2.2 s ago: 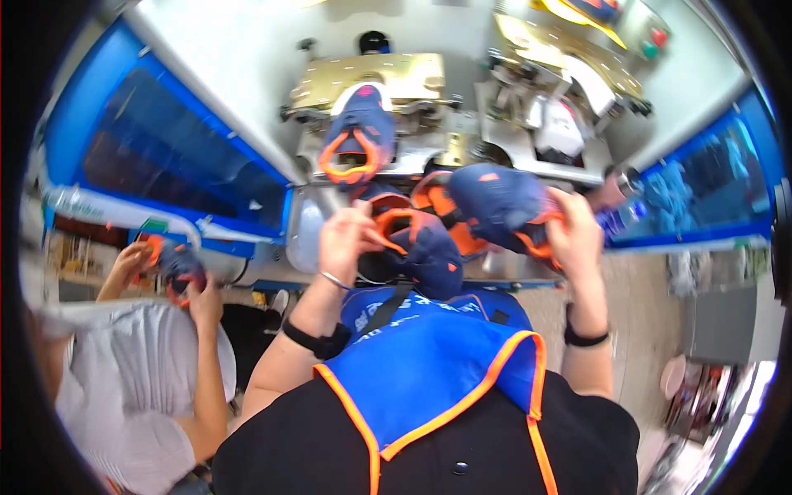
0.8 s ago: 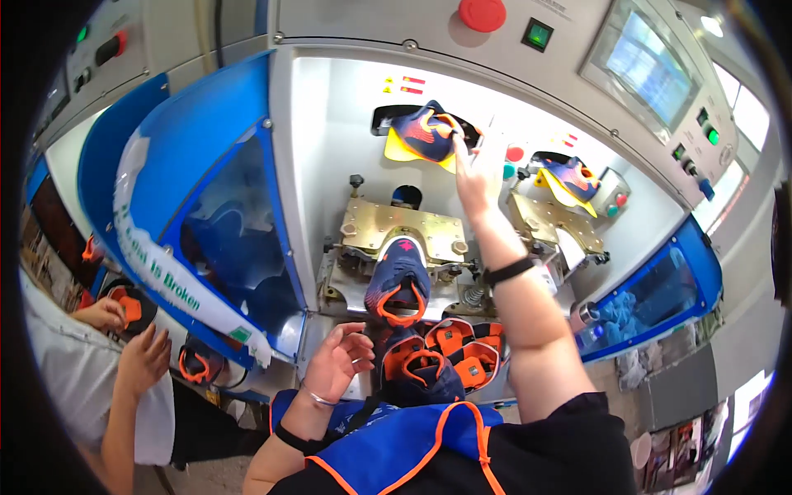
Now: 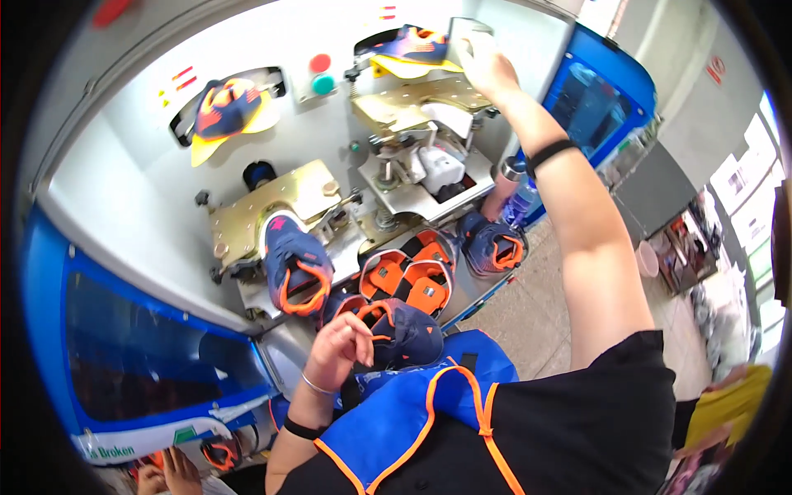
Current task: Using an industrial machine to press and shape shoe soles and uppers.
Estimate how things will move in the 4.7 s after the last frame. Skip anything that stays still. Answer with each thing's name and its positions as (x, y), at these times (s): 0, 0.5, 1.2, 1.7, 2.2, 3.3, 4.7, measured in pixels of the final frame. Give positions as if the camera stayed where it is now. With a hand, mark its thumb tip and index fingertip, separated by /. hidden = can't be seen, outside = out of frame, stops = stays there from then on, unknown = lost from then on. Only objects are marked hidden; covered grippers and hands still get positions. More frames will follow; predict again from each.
navy and orange shoe upper: (412, 46) (400, 51) (483, 201) (453, 170) (446, 163) (445, 176) (456, 181)
navy and orange shoe upper: hidden hidden hidden (392, 273) (392, 273) (392, 273) (472, 259)
left hand: (344, 327)/(365, 333) (424, 295)/(436, 294) (476, 246)/(481, 242) (450, 196)/(458, 200) (443, 191)/(450, 197) (421, 212)/(424, 209) (509, 270)/(504, 248)
right hand: (460, 50)/(463, 41) (416, 54)/(413, 52) (522, 251)/(522, 234) (468, 200)/(461, 167) (455, 187)/(447, 163) (452, 218)/(438, 181) (549, 230)/(519, 230)

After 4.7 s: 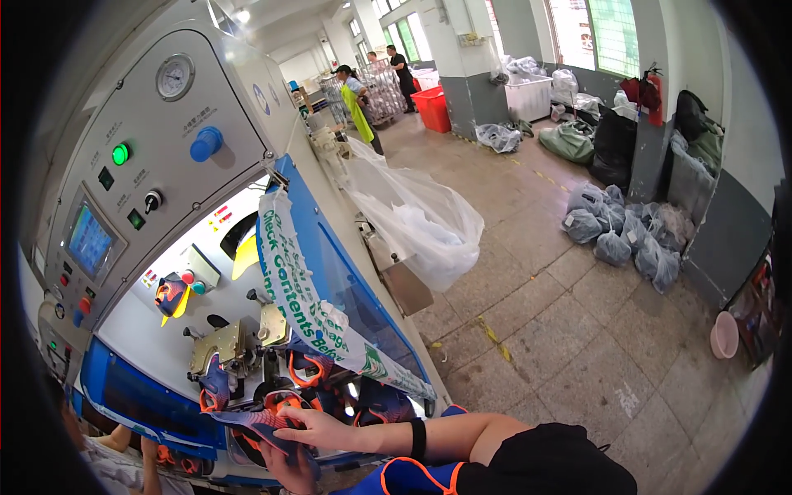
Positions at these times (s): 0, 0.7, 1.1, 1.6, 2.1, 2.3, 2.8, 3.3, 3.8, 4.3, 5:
navy and orange shoe upper: (266, 424) (270, 438) (283, 432) (302, 428) (301, 425) (286, 427) (251, 345) (251, 244) (258, 234) stops
navy and orange shoe upper: (264, 444) (264, 444) (264, 444) (264, 444) (264, 444) (264, 444) (264, 444) (264, 444) (264, 444) (285, 455) (274, 415)
left hand: (298, 444)/(274, 428) (223, 426)/(234, 414) (238, 415)/(240, 400) (245, 393)/(245, 379) (256, 400)/(249, 380) (239, 406)/(232, 390) (213, 456)/(216, 449) (218, 453)/(222, 449) (224, 451)/(228, 448) (265, 435)/(272, 434) (269, 457)/(262, 460)
right hand: (277, 433)/(277, 421) (329, 470)/(321, 463) (351, 474)/(348, 467) (364, 468)/(361, 455) (356, 458)/(342, 446) (333, 465)/(322, 457) (257, 364)/(255, 355) (253, 246)/(261, 231) (312, 231)/(323, 226) (325, 424)/(331, 429) (325, 463)/(329, 462)

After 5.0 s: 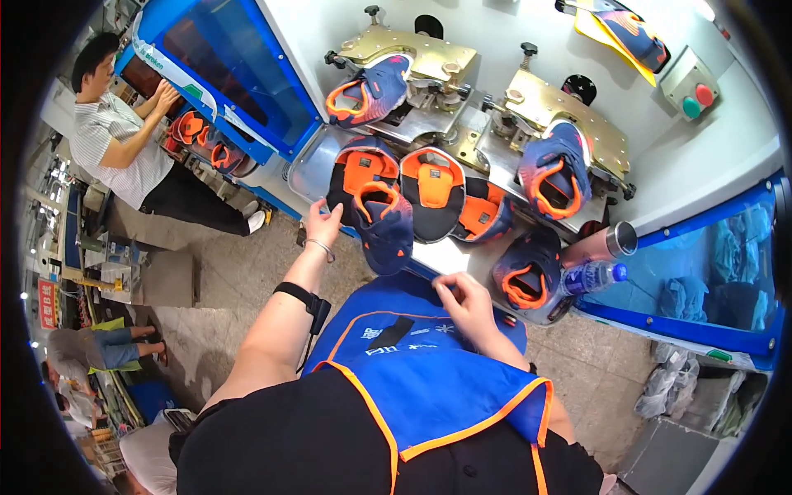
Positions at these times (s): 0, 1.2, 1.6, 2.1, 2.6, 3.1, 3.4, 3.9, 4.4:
navy and orange shoe upper: (369, 93) (372, 91) (368, 93) (374, 95) (388, 120) (358, 111) (434, 213) (529, 265) (505, 246)
left hand: (340, 205)/(324, 200) (342, 109)/(355, 118) (346, 99)/(364, 109) (349, 113)/(359, 121) (357, 146)/(364, 142) (331, 157)/(346, 138) (344, 205)/(368, 189) (355, 207)/(367, 202) (345, 187)/(353, 179)
right hand: (439, 288)/(441, 287) (388, 269)/(383, 269) (400, 261)/(393, 261) (435, 38)/(442, 43) outside (308, 177)/(319, 156) (375, 255)/(396, 269) (524, 281)/(545, 296) outside

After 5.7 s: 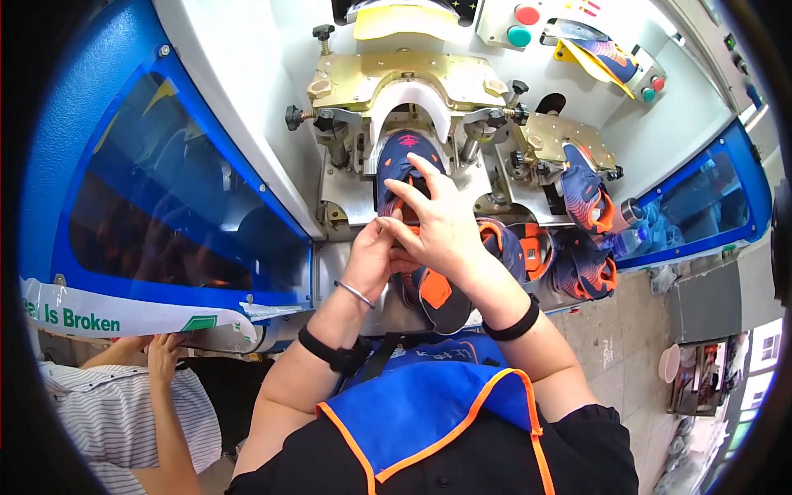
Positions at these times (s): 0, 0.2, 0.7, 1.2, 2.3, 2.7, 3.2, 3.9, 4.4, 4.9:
navy and orange shoe upper: (406, 173) (404, 174) (402, 174) (409, 177) (410, 191) stops
navy and orange shoe upper: (499, 250) (499, 250) (499, 250) (499, 250) (465, 228) (428, 31) (425, 4) stops
navy and orange shoe upper: hidden hidden hidden hidden hidden (490, 263) (490, 263) (530, 296) (513, 300) (501, 307)
left hand: (389, 211)/(407, 215) (389, 209)/(406, 216) (386, 208)/(402, 215) (382, 220)/(396, 225) (445, 247)/(455, 221) (339, 263)/(375, 232) (310, 266)/(342, 251) (498, 312)/(503, 266) (526, 257)/(527, 278) (507, 283)/(515, 273)
right hand: (388, 221)/(395, 183) (386, 219)/(394, 182) (383, 223)/(393, 182) (390, 252)/(392, 196) (519, 322)/(525, 296) (486, 94)/(499, 71) (463, 67)/(488, 50) (583, 290)/(599, 290) (553, 316)/(583, 293) (573, 308)/(584, 284)

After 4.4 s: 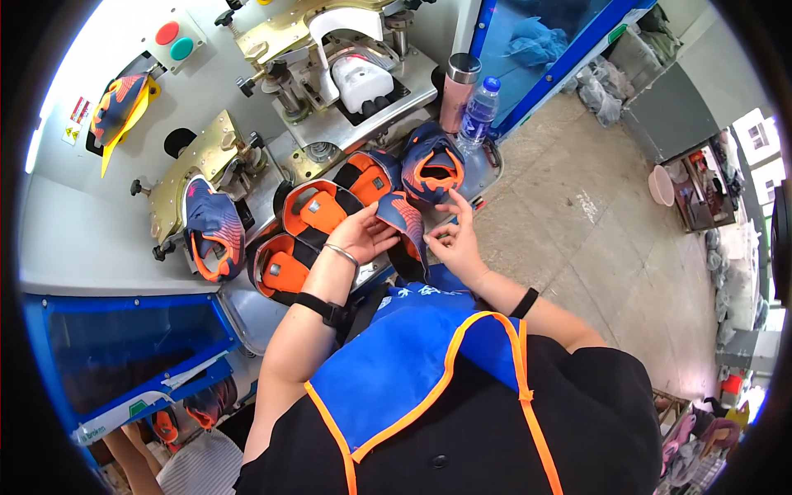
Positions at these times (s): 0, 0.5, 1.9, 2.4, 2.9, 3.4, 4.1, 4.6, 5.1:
navy and orange shoe upper: outside outside outside outside outside outside (363, 92) (356, 86) (357, 82)
navy and orange shoe upper: (403, 233) (378, 255) (277, 305) (259, 312) (253, 317) stops
navy and orange shoe upper: (283, 267) (283, 267) (288, 269) (290, 285) (320, 235) (327, 238) stops
left hand: (366, 196)/(389, 211) (326, 249)/(343, 227) (270, 339)/(267, 319) (256, 352)/(262, 351) (369, 271)/(349, 247) (379, 267)/(363, 277) (364, 117)/(381, 116) (351, 115)/(377, 116) (351, 115)/(378, 113)
right hand: (431, 236)/(456, 191) (446, 217)/(434, 188) (344, 288)/(294, 272) (329, 274)/(325, 274) (363, 230)/(354, 228) outside (382, 125)/(384, 94) (355, 110)/(352, 86) (355, 107)/(351, 87)

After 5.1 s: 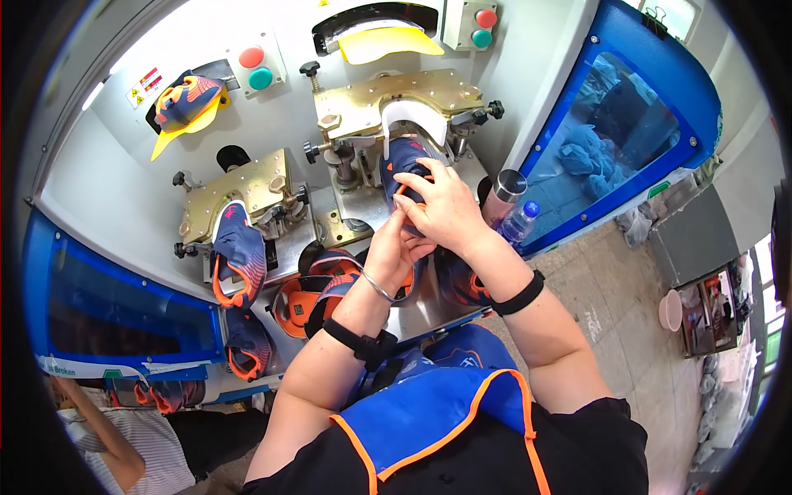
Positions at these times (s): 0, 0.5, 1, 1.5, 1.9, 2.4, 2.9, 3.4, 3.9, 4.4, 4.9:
navy and orange shoe upper: (410, 173) (412, 174) (412, 180) (412, 192) stops
navy and orange shoe upper: (337, 301) (337, 301) (337, 301) (337, 301) (337, 301) (337, 301) (338, 316) (344, 299) (381, 25) stops
left hand: (396, 204)/(420, 209) (391, 210)/(413, 219) (399, 226)/(414, 233) (399, 264)/(419, 276) (390, 294)/(406, 301) (328, 341)/(345, 342) (319, 325)/(355, 323) (297, 322)/(321, 293) (274, 392)/(293, 374) (273, 430)/(288, 415) (320, 393)/(335, 383)
right hand: (401, 202)/(404, 180) (400, 205)/(405, 179) (408, 225)/(412, 187) (454, 194)/(446, 194) (436, 165)/(425, 173) (449, 213)/(442, 221) (362, 311)/(344, 273) (420, 335)/(413, 328) (384, 28)/(393, 12) (433, 46)/(450, 35) (375, 331)/(364, 329)

